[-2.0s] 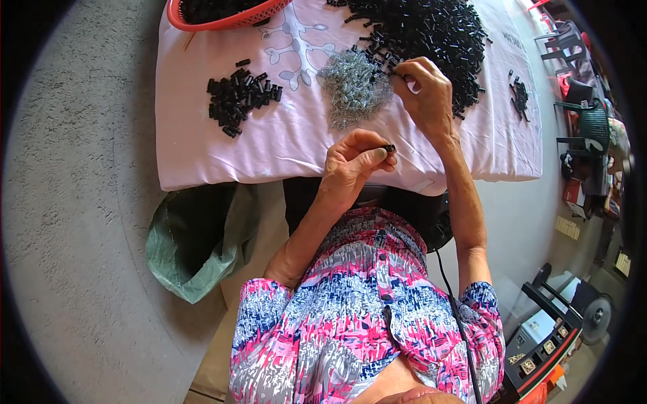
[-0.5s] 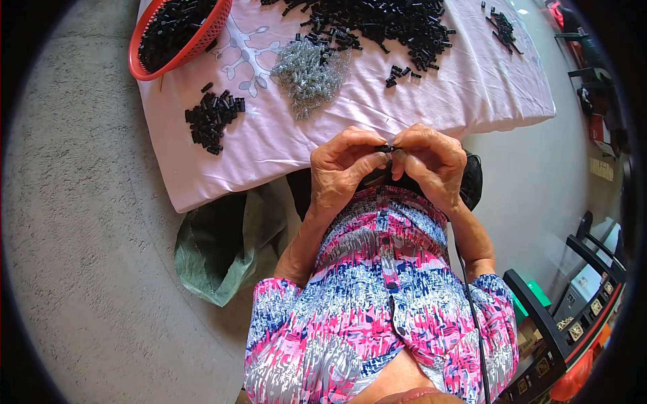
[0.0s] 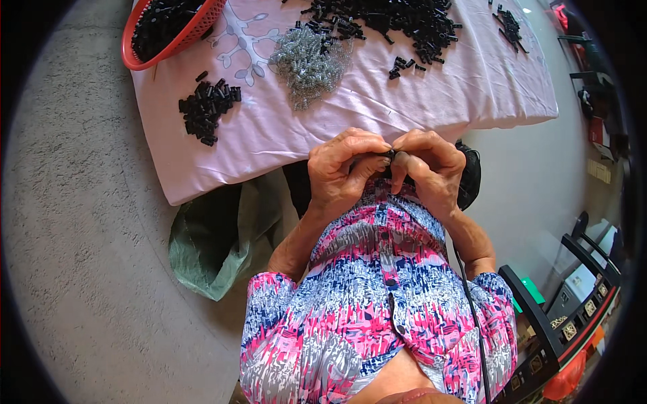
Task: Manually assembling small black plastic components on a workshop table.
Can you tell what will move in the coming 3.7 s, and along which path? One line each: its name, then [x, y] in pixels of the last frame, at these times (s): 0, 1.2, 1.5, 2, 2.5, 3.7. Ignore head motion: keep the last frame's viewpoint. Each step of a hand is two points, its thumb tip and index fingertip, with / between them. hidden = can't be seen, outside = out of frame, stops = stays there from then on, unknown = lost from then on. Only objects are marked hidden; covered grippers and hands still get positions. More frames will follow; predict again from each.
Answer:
black plastic barrel housing: [386, 155] [385, 164] [387, 170] [387, 174] [369, 171] hidden
small black plastic plunger: [393, 154] [384, 175] [387, 181] [386, 182] [368, 180] hidden
left hand: [382, 161]/[385, 148] [376, 166]/[386, 134] [377, 168]/[388, 141] [377, 171]/[390, 144] [361, 174]/[370, 139] [326, 8]/[333, 3]
right hand: [401, 159]/[395, 153] [383, 176]/[389, 147] [387, 181]/[392, 156] [389, 187]/[395, 167] [382, 194]/[376, 155] [419, 87]/[421, 77]

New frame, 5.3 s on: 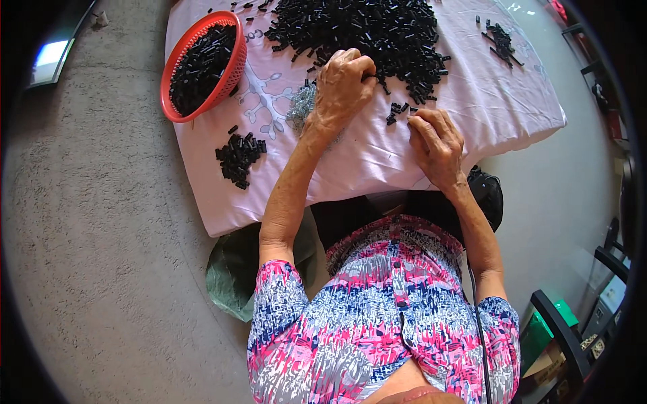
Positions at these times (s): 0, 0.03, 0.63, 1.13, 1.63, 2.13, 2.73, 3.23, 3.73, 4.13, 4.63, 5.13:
black plastic barrel housing: hidden hidden [391, 120] [382, 138] [362, 136] [356, 133] [353, 151] stops
thin black plastic scrap: hidden hidden [400, 122] [414, 131] [509, 61] stops
left hand: [373, 77]/[371, 73] [374, 78]/[372, 74] [383, 117]/[392, 113] [385, 142]/[380, 135] [361, 144]/[358, 139] [356, 141]/[351, 133] [352, 158]/[349, 152] [351, 161]/[346, 153] [353, 163]/[350, 156] [355, 161]/[352, 155] [353, 159]/[345, 148] [355, 161]/[349, 152]
right hand: [415, 128]/[415, 120] [415, 128]/[414, 121] [408, 130]/[409, 118] [425, 136]/[426, 131] [509, 63]/[512, 60] [501, 84]/[503, 76] [409, 126]/[405, 120] [408, 116]/[407, 111] [410, 68]/[405, 62] [403, 72]/[392, 60] [396, 87]/[394, 76] [420, 93]/[418, 86]

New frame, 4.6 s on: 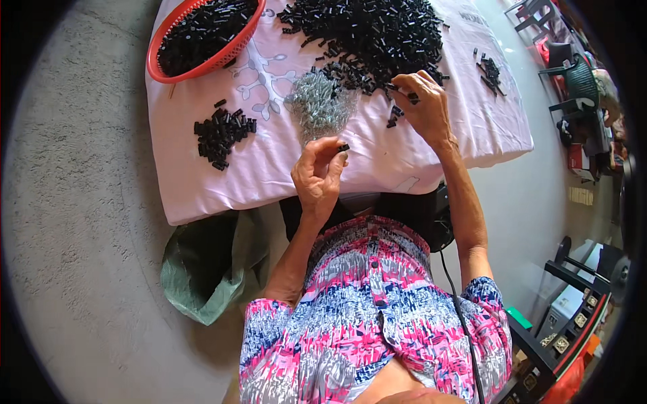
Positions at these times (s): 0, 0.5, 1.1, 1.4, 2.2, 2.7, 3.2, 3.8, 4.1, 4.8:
black plastic barrel housing: [344, 147] [344, 148] [343, 150] [330, 151] [347, 153] [366, 167] [373, 169] [354, 151] [358, 153] [363, 160]
small metal spring: hidden hidden hidden [338, 137] [369, 150] [376, 164] [377, 168] [357, 151] [361, 153] [366, 160]
small black plastic plunger: hidden hidden hidden hidden hidden [391, 124] [391, 124] [391, 124] [390, 124] [386, 164]
left hand: [343, 154]/[338, 142] [343, 156]/[340, 147] [344, 156]/[332, 142] [332, 160]/[317, 145] [346, 161]/[336, 144] [367, 174]/[364, 161] [369, 178]/[369, 165] [344, 156]/[350, 146] [345, 157]/[351, 147] [356, 164]/[359, 153]
right hand: [393, 94]/[394, 83] [417, 102]/[417, 96] [371, 130]/[369, 123] [347, 136]/[346, 128] [374, 157]/[372, 149] [385, 171]/[381, 163] [387, 174]/[384, 165] [405, 137]/[401, 129] [397, 129]/[394, 121] [390, 173]/[391, 162]

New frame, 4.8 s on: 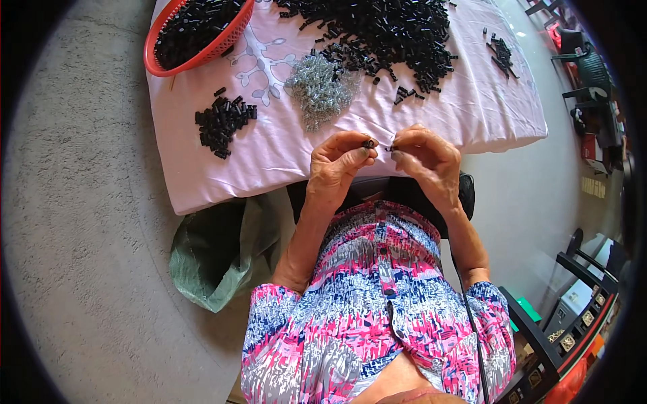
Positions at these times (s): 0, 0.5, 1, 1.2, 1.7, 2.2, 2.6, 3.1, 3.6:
black plastic barrel housing: [368, 144] [380, 157] [382, 162] [385, 167] [384, 173] [390, 182] [388, 182] [389, 186] [386, 198]
small black plastic plunger: [391, 148] [394, 158] [392, 163] [393, 167] [393, 174] [395, 190] [392, 191] [392, 194] [387, 207]
left hand: [360, 149]/[364, 137] [375, 165]/[376, 151] [380, 171]/[381, 156] [382, 175]/[384, 161] [383, 178]/[384, 168] [387, 191]/[394, 173] [385, 190]/[391, 175] [383, 189]/[389, 167] [380, 197]/[382, 165]
right hand: [397, 158]/[397, 146] [399, 165]/[398, 155] [398, 172]/[397, 163] [400, 176]/[399, 165] [399, 183]/[400, 171] [396, 199]/[403, 185] [391, 198]/[399, 187] [386, 203]/[395, 181] [380, 217]/[387, 185]

